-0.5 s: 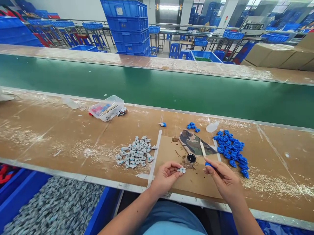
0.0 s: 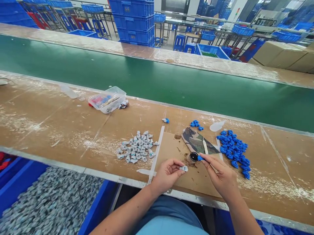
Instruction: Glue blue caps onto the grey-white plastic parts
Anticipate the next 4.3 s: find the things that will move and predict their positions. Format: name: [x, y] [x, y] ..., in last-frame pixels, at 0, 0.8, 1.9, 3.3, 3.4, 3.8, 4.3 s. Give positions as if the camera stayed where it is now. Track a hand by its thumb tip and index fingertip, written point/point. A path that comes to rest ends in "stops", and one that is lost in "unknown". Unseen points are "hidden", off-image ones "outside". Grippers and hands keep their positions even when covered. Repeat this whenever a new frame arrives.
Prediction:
blue plastic cap: [200, 158] [201, 160] [192, 173] [191, 168] [188, 153] [180, 123] [179, 121]
grey-white plastic part: [184, 168] [188, 171] [187, 173] [186, 167] [184, 153] [180, 137] [176, 122]
blue plastic cap: hidden hidden hidden hidden hidden [246, 175] [232, 170]
left hand: [188, 172]/[183, 167] [191, 173]/[186, 168] [190, 176]/[186, 168] [190, 168]/[185, 158] [186, 154]/[183, 147] [176, 124]/[179, 121] [154, 145]/[158, 147]
right hand: [204, 162]/[198, 154] [203, 161]/[199, 155] [196, 177]/[191, 171] [212, 177]/[206, 171] [234, 175]/[229, 171] [241, 174]/[245, 176] [227, 174]/[228, 168]

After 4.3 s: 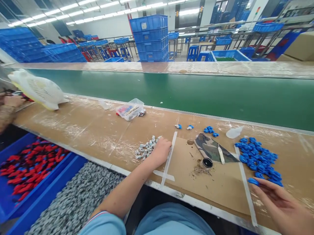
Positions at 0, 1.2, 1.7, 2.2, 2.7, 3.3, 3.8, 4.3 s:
blue plastic cap: [253, 181] [212, 167] [202, 175] [202, 176] [203, 178] [206, 179] [206, 186] [207, 188]
grey-white plastic part: hidden [200, 174] [198, 176] [198, 177] [199, 179] [200, 178] [201, 183] [201, 186]
left hand: [167, 149]/[170, 151] [204, 179]/[200, 169] [205, 180]/[201, 171] [204, 180]/[200, 170] [205, 182]/[201, 171] [203, 182]/[201, 171] [203, 187]/[208, 184] [206, 191]/[207, 182]
right hand: [247, 185]/[249, 179] [214, 168]/[211, 164] [208, 180]/[202, 174] [206, 181]/[203, 176] [206, 181]/[203, 178] [212, 186]/[207, 179] [218, 194]/[207, 187] [211, 195]/[206, 189]

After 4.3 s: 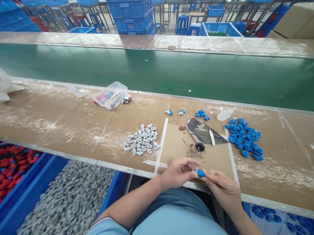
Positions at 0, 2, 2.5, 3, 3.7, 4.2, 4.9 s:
blue plastic cap: [201, 173] [169, 109] stops
grey-white plastic part: [195, 172] [168, 107] stops
blue plastic cap: hidden hidden [237, 162] [213, 152] [201, 149] [194, 158] [194, 163]
grey-white plastic part: hidden hidden hidden [178, 155] [190, 157] [190, 159] [190, 163]
left hand: [200, 176]/[200, 166] [158, 136]/[160, 137] [156, 149]/[161, 150] [184, 156]/[181, 153] [192, 158]/[191, 155] [194, 162]/[191, 154] [195, 165]/[193, 157]

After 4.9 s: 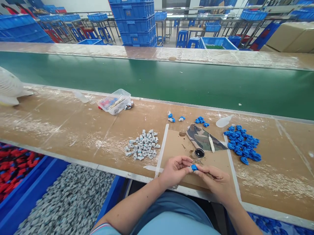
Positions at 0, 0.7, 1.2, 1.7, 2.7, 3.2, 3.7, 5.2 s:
blue plastic cap: [194, 168] [196, 166] [176, 132] [168, 119] stops
grey-white plastic part: [190, 168] [192, 167] [172, 132] [164, 119] stops
blue plastic cap: hidden hidden [245, 160] [249, 163] [202, 153] [203, 158] [196, 167] [173, 125]
grey-white plastic part: hidden hidden hidden hidden [191, 163] [193, 163] [192, 168] [168, 126]
left hand: [196, 170]/[193, 163] [198, 167]/[193, 163] [175, 134]/[176, 132] [158, 145]/[161, 144] [196, 165]/[191, 161] [197, 167]/[191, 160] [198, 170]/[194, 163] [169, 134]/[171, 127]
right hand: [197, 171]/[194, 169] [197, 171]/[194, 166] [245, 164]/[243, 160] [248, 163]/[244, 158] [205, 156]/[201, 152] [206, 160]/[202, 155] [201, 169]/[195, 167] [242, 157]/[241, 156]

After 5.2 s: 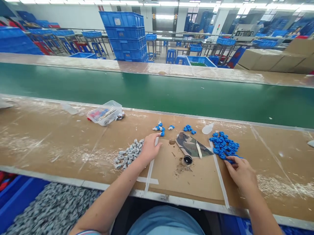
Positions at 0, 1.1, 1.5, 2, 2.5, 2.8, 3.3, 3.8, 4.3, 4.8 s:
blue plastic cap: [231, 161] [236, 159] [228, 162] [213, 167] [207, 168] [197, 162] [189, 161] [193, 161] [184, 172] [184, 174]
grey-white plastic part: hidden hidden hidden hidden [147, 166] [167, 169] [179, 167] [180, 169] [181, 173] [180, 175]
left hand: [159, 143]/[161, 136] [176, 105]/[174, 102] [171, 134]/[175, 125] [138, 166]/[143, 162] [146, 167]/[150, 165] [170, 171]/[169, 168] [180, 170]/[182, 164] [183, 171]/[182, 166] [185, 176]/[184, 169] [185, 176]/[183, 170]
right hand: [226, 161]/[226, 160] [233, 160]/[234, 157] [225, 163]/[228, 158] [211, 170]/[211, 164] [205, 171]/[204, 166] [199, 165]/[196, 159] [194, 163]/[188, 158] [194, 162]/[191, 159] [188, 175]/[183, 171] [186, 179]/[181, 176]

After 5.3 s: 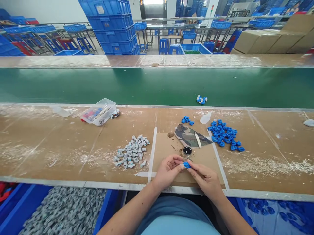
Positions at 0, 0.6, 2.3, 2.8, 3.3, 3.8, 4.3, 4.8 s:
blue plastic cap: [186, 164] [188, 165] hidden hidden [197, 169] [186, 159] [156, 119] [155, 119]
grey-white plastic part: [183, 166] [185, 166] hidden hidden [192, 167] [181, 159] [153, 120] [152, 118]
pile of blue caps: [224, 134] [224, 134] [221, 134] [214, 142] [221, 146] stops
right hand: [189, 170]/[185, 162] [190, 169]/[185, 162] [219, 123]/[218, 119] [209, 139]/[209, 134] [233, 153]/[235, 143] [244, 166]/[236, 165] unknown

